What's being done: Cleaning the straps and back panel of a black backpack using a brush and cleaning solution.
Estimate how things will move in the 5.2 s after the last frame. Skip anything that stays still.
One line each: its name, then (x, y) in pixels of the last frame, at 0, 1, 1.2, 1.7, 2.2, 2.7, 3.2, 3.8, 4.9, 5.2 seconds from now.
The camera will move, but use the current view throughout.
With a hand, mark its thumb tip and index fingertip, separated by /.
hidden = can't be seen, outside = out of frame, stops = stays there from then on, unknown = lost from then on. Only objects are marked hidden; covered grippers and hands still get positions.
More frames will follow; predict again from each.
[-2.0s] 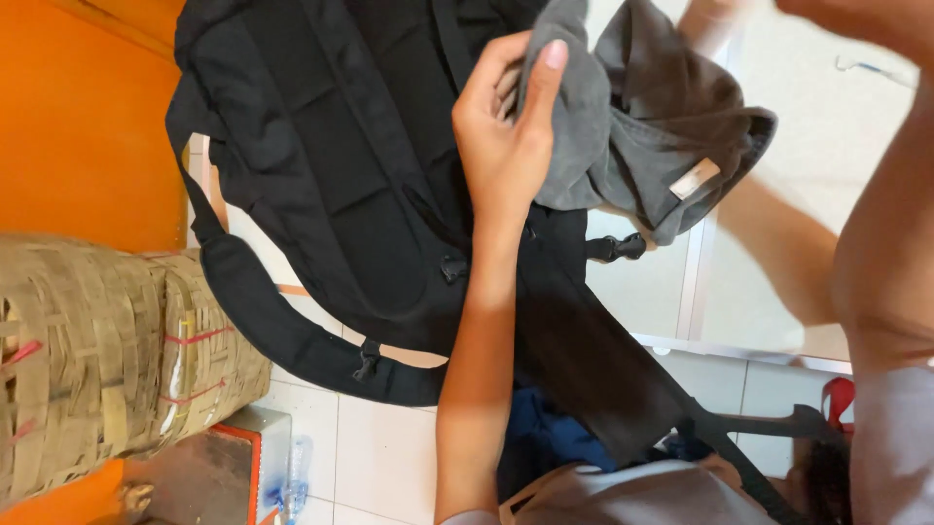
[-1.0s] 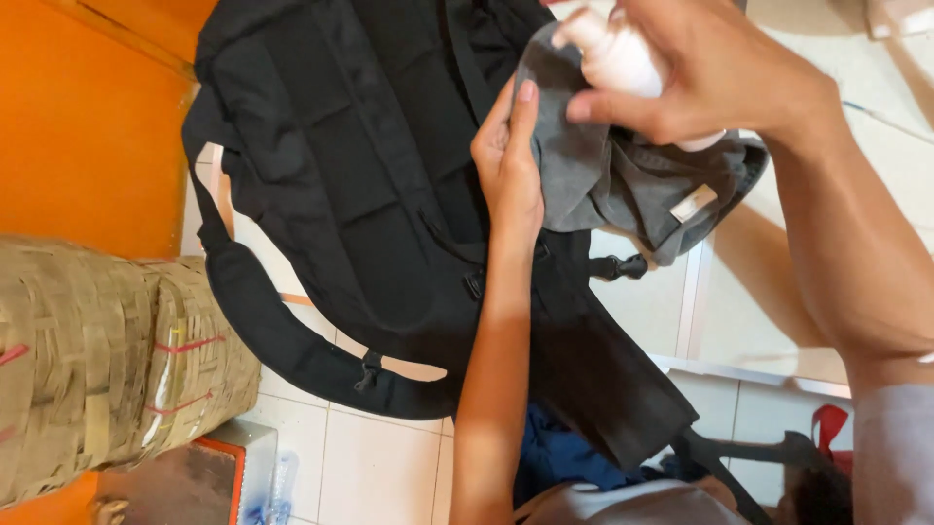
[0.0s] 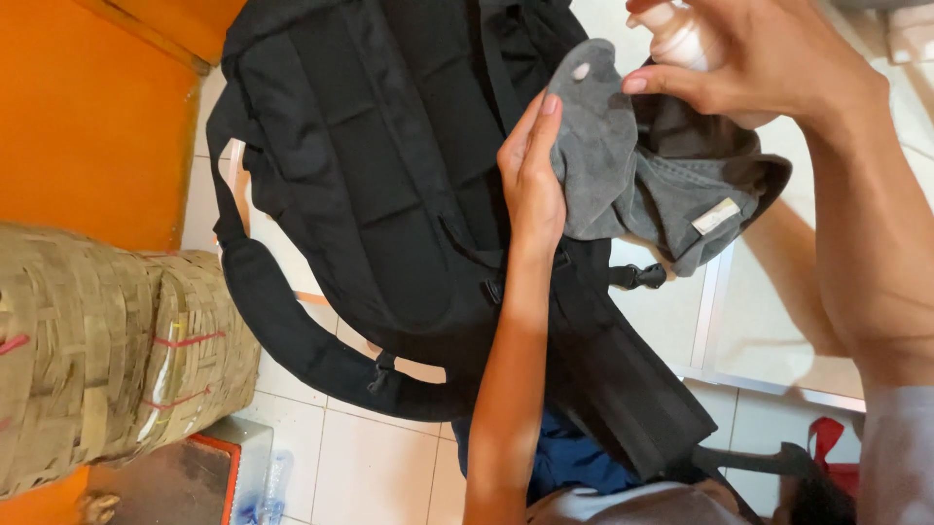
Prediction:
gray cloth: (657, 168) (672, 180) (676, 171) (669, 151) (661, 190) (717, 165) (697, 165) (668, 215) (698, 168) (650, 174)
left hand: (554, 100)/(563, 77) (534, 97)/(534, 55) (426, 199)/(448, 230) (481, 194)/(482, 186) (498, 185)/(547, 167) (504, 186)/(554, 171) (501, 186)/(547, 180) (515, 189)/(556, 199) (527, 188)/(559, 200) (500, 192)/(536, 186)

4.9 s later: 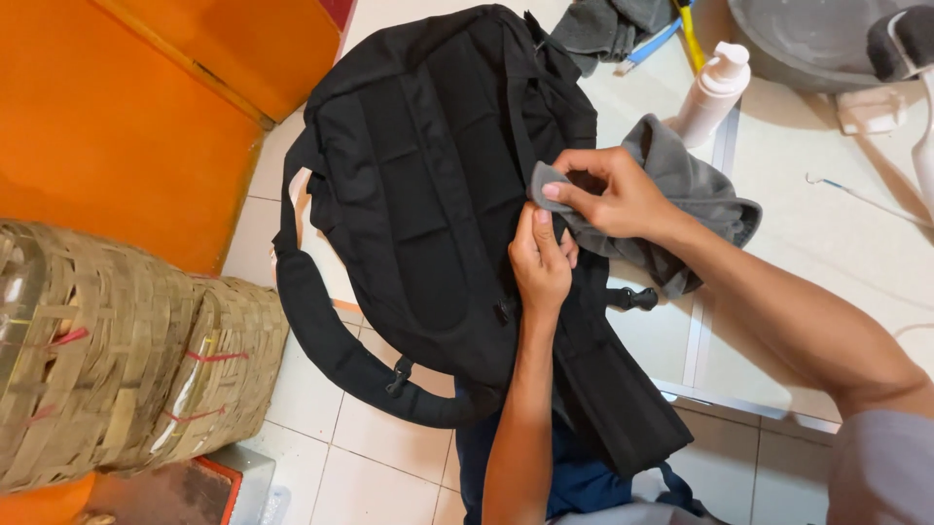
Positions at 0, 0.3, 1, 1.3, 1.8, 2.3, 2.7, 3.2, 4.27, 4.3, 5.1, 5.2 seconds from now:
gray cloth: (679, 201) (639, 204) (669, 192) (670, 197) (676, 196) (681, 201) (677, 196) (676, 198) (685, 195) (683, 194) (668, 185) (670, 192)
left hand: (539, 211)/(565, 224) (516, 212)/(547, 211) (548, 214)/(537, 182) (568, 218)/(536, 179) (548, 213)/(532, 177) (549, 213)/(536, 180) (562, 213)/(557, 180) (560, 214)/(558, 183) (560, 211)/(552, 181) (562, 212)/(555, 181) (555, 216)/(552, 187) (564, 218)/(564, 189)
right hand: (548, 187)/(548, 192) (602, 96)/(599, 132) (544, 197)/(529, 177) (557, 161)/(571, 190) (545, 186)/(543, 176) (548, 182)/(550, 172) (568, 141)/(578, 172) (562, 146)/(571, 178) (563, 158)/(575, 183) (564, 155)/(576, 185) (547, 176)/(554, 179) (562, 159)/(575, 186)

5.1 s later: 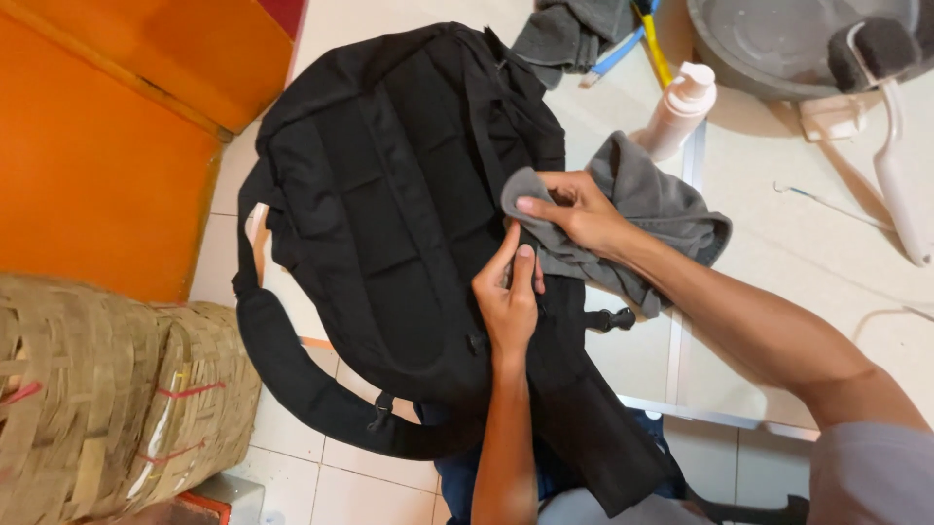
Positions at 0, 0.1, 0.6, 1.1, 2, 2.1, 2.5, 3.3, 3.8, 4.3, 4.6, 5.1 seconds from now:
black backpack: (423, 226) (427, 223) (442, 217) (428, 232) (417, 213) (414, 213) (412, 209) (416, 207) (419, 204) (422, 201) stops
left hand: (527, 247)/(523, 217) (537, 250)/(535, 219) (547, 250)/(544, 219) (562, 218)/(549, 196) (531, 212)/(533, 201) (535, 215)/(535, 206) (531, 214)/(530, 208) (530, 216)/(532, 207) (530, 219)/(529, 213) (511, 212)/(507, 206) (509, 205)/(502, 200) (515, 210)/(510, 204)
right hand: (516, 206)/(524, 208) (531, 185)/(546, 213) (536, 180)/(557, 217) (561, 151)/(559, 194) (531, 171)/(543, 194) (551, 164)/(564, 203) (546, 167)/(562, 203) (528, 177)/(543, 191) (549, 165)/(563, 202) (574, 147)/(576, 181) (571, 151)/(563, 180) (521, 183)/(535, 186)

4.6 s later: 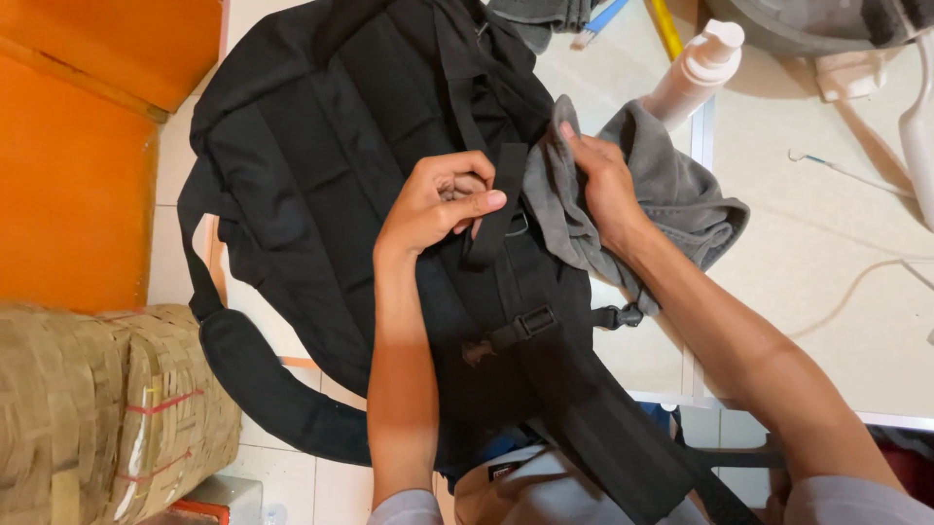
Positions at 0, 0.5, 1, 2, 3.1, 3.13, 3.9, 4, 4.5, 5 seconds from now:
left hand: (504, 201)/(495, 196) (510, 206)/(504, 199) (505, 193)/(498, 189) (313, 129)/(330, 109) (442, 149)/(457, 131) (441, 150)/(457, 134) (446, 133)/(440, 136) (454, 136)/(440, 147) (430, 141)/(426, 167) (418, 136)/(415, 162)
right hand: (566, 131)/(558, 163) (516, 175)/(531, 177) (554, 142)/(557, 174) (571, 133)/(574, 178) (589, 124)/(609, 170) (594, 123)/(610, 168) (597, 118)/(617, 124) (596, 117)/(613, 123) (507, 73)/(515, 60) (547, 121)/(535, 110)

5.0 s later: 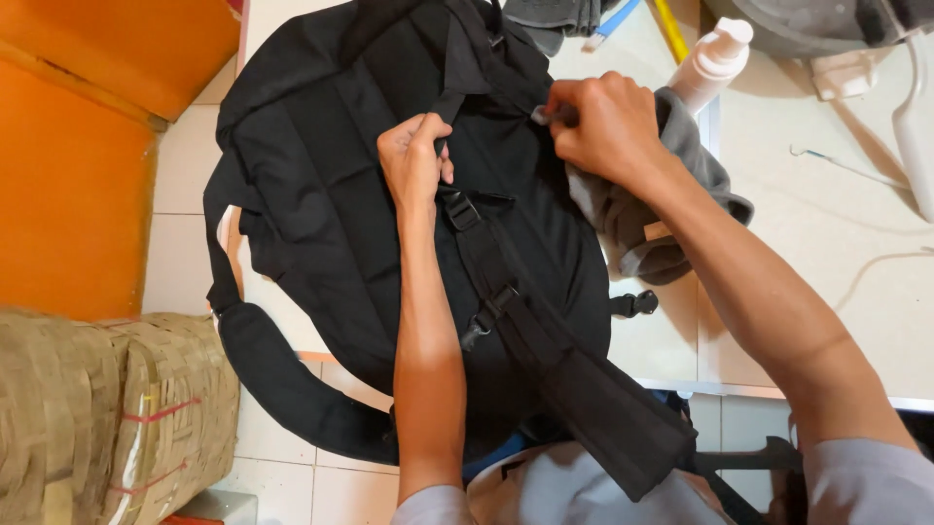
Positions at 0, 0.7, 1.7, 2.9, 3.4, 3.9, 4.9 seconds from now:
gray cloth: (668, 190) (661, 187) (680, 179) (671, 173) (680, 176) (680, 177) (725, 179)
left hand: (442, 128)/(440, 153) (441, 137)/(433, 166) (442, 156)/(444, 179) (408, 124)/(424, 100) (410, 118)/(431, 96) (417, 119)/(436, 99) (422, 119)/(441, 102)
right hand: (563, 115)/(552, 106) (537, 71)/(517, 49) (561, 139)/(553, 129) (524, 206)/(498, 205) (561, 226)/(536, 231) (574, 235)/(546, 239) (668, 263)/(662, 271)

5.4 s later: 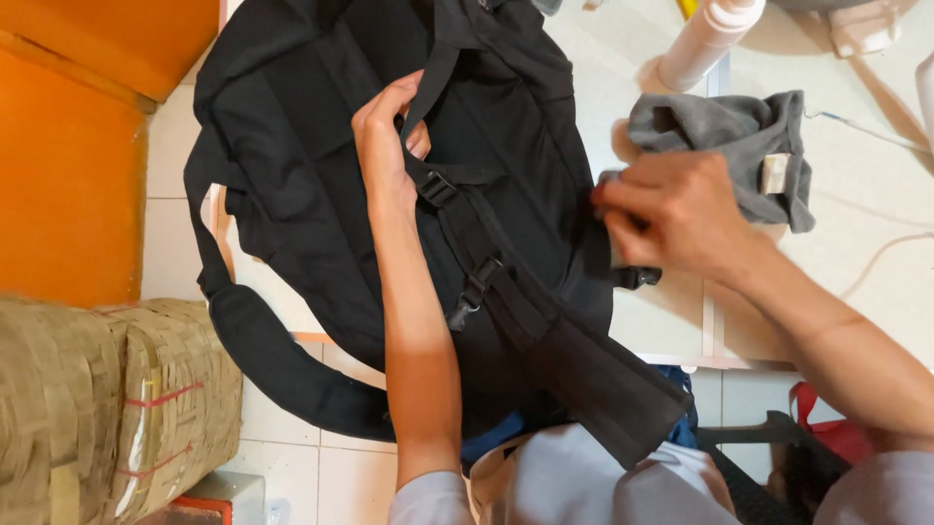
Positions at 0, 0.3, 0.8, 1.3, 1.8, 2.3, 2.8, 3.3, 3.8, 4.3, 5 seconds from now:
gray cloth: (722, 146) (731, 139) (712, 138) (707, 132) (713, 136) (724, 139) (695, 140) (700, 139) (700, 137) (697, 183) (720, 160)
left hand: (410, 84)/(431, 64) (410, 84)/(430, 67) (409, 81)/(429, 66) (414, 80)/(434, 69) (417, 84)/(437, 73) (419, 78)/(439, 70) (424, 86)/(443, 81) (423, 72)/(436, 56) (393, 72)/(420, 40) (411, 78)/(432, 45) (408, 78)/(440, 49)
right hand: (622, 202)/(612, 213) (631, 182)/(626, 198) (579, 109)/(549, 97) (575, 122)/(543, 113) (577, 145)/(551, 137) (611, 190)/(583, 192) (550, 162)/(524, 152) (497, 110)/(472, 100) (538, 126)/(519, 118) (609, 132)/(619, 120) (582, 184)/(571, 189)

